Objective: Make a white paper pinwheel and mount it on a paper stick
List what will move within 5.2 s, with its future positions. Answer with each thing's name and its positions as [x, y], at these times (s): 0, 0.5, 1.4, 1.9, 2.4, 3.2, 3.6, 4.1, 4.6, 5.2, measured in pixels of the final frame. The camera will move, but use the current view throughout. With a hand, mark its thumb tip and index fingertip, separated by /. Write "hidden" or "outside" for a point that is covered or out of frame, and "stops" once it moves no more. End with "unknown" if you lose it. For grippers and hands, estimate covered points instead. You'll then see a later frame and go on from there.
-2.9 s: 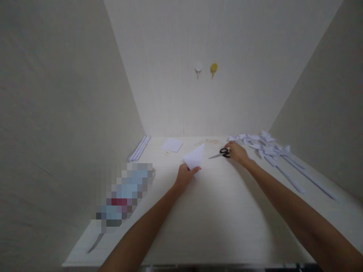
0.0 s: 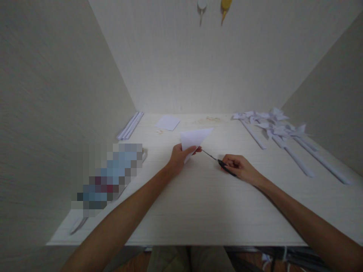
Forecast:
creased white paper square: [193, 139] [193, 139] [186, 137] [184, 137] [184, 136] [184, 137] [187, 139] [195, 145] [200, 143] [200, 144]
black-handled scissors: [218, 160] [218, 160] [217, 159] [220, 151] [220, 137] [220, 136] stops
left hand: [197, 147]/[198, 146] [197, 147]/[198, 147] [190, 142]/[191, 141] [189, 144]/[188, 143] [187, 143]/[185, 145] [187, 144]/[186, 145] [189, 146]/[188, 149] [199, 152]/[197, 158] [190, 140]/[203, 150] [193, 141]/[202, 150]
right hand: [221, 167]/[225, 170] [221, 167]/[225, 170] [220, 165]/[224, 168] [222, 157]/[226, 161] [224, 140]/[228, 139] [229, 138]/[225, 138] [204, 145]/[202, 144] [205, 146]/[208, 152] [207, 143]/[209, 149] [208, 143]/[209, 148]

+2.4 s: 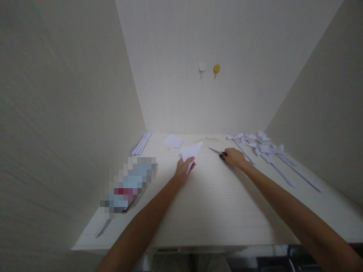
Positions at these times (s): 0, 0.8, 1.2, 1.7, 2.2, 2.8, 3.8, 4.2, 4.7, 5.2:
creased white paper square: [191, 152] [192, 152] [194, 154] [201, 159] [204, 157] [205, 157] [212, 160] [212, 160] [211, 159] [206, 159]
left hand: [194, 157]/[192, 159] [194, 158]/[193, 159] [196, 159]/[195, 162] [204, 164]/[202, 169] [197, 154]/[206, 163] [200, 155]/[206, 163] [212, 171]/[207, 161] [211, 169]/[207, 161] [205, 161]/[205, 158] [195, 153]/[200, 159]
right hand: [223, 156]/[226, 156] [226, 155]/[224, 155] [207, 160]/[205, 159] [208, 159]/[211, 164] [210, 157]/[212, 162] [210, 157]/[212, 162] [216, 154]/[211, 156] [215, 155]/[211, 156] [216, 155]/[211, 154] [215, 158]/[212, 154]

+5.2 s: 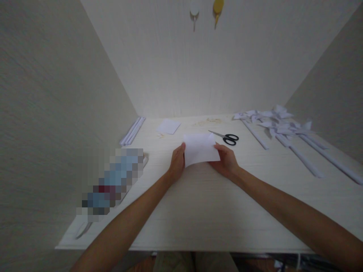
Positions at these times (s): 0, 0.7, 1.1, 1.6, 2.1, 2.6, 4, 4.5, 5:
creased white paper square: [201, 149] [200, 151] [198, 152] [197, 152] [197, 152] [195, 152] [198, 151] [195, 150] [193, 146]
left hand: [186, 141]/[194, 148] [195, 149]/[193, 146] [199, 154]/[194, 145] [199, 153]/[194, 146] [199, 152]/[194, 146] [197, 152]/[191, 146] [198, 153]/[195, 149] [195, 151]/[192, 147] [189, 147]/[190, 145]
right hand: [213, 147]/[208, 142] [207, 149]/[204, 144] [204, 150]/[202, 148] [204, 151]/[202, 150] [203, 152]/[202, 152] [204, 151]/[203, 153] [207, 149]/[206, 152] [214, 142]/[211, 148] [232, 140]/[229, 140]

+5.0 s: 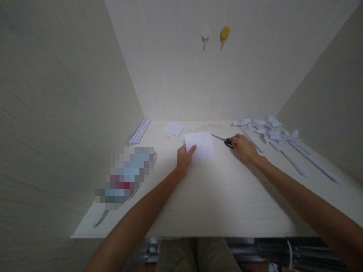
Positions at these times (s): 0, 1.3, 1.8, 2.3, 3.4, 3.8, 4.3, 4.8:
creased white paper square: [200, 146] [201, 147] [207, 146] [208, 143] [193, 131] stops
black-handled scissors: [225, 141] [227, 141] [226, 143] [228, 143] [222, 147] [221, 150] [216, 153] [216, 153]
left hand: [197, 146]/[196, 145] [201, 149]/[199, 147] [199, 146]/[199, 146] [205, 147]/[204, 143] [195, 138]/[193, 137] [196, 139]/[194, 138] [198, 140]/[198, 143] [198, 140]/[198, 141]
right hand: [233, 142]/[229, 143] [223, 149]/[228, 144] [216, 150]/[222, 144] [218, 149]/[223, 144] [224, 152]/[217, 149] [222, 154]/[217, 153] [220, 159]/[214, 157] [221, 159]/[213, 158]

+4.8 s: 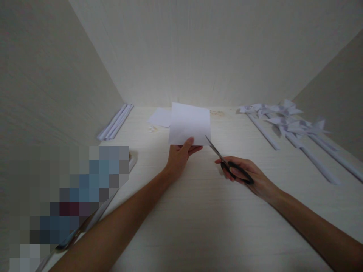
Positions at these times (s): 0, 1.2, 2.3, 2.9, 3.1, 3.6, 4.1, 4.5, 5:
creased white paper square: [190, 125] [192, 125] [192, 124] [192, 124] [192, 124] [192, 125] [197, 127] stops

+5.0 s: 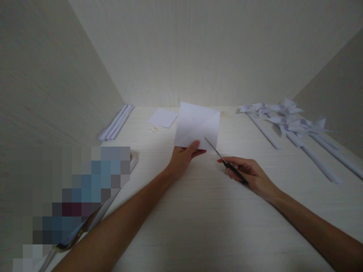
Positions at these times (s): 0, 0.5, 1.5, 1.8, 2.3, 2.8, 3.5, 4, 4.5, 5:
creased white paper square: [198, 127] [198, 127] [203, 130] [203, 130] [204, 131] [203, 130] [203, 130] [204, 131] [202, 134] [181, 123]
left hand: [200, 141]/[200, 139] [201, 142]/[201, 139] [204, 145]/[205, 142] [204, 146]/[205, 141] [205, 146]/[206, 142] [205, 146]/[206, 142] [205, 146]/[205, 140] [193, 139]/[190, 141] [202, 144]/[199, 149] [189, 134]/[188, 132]

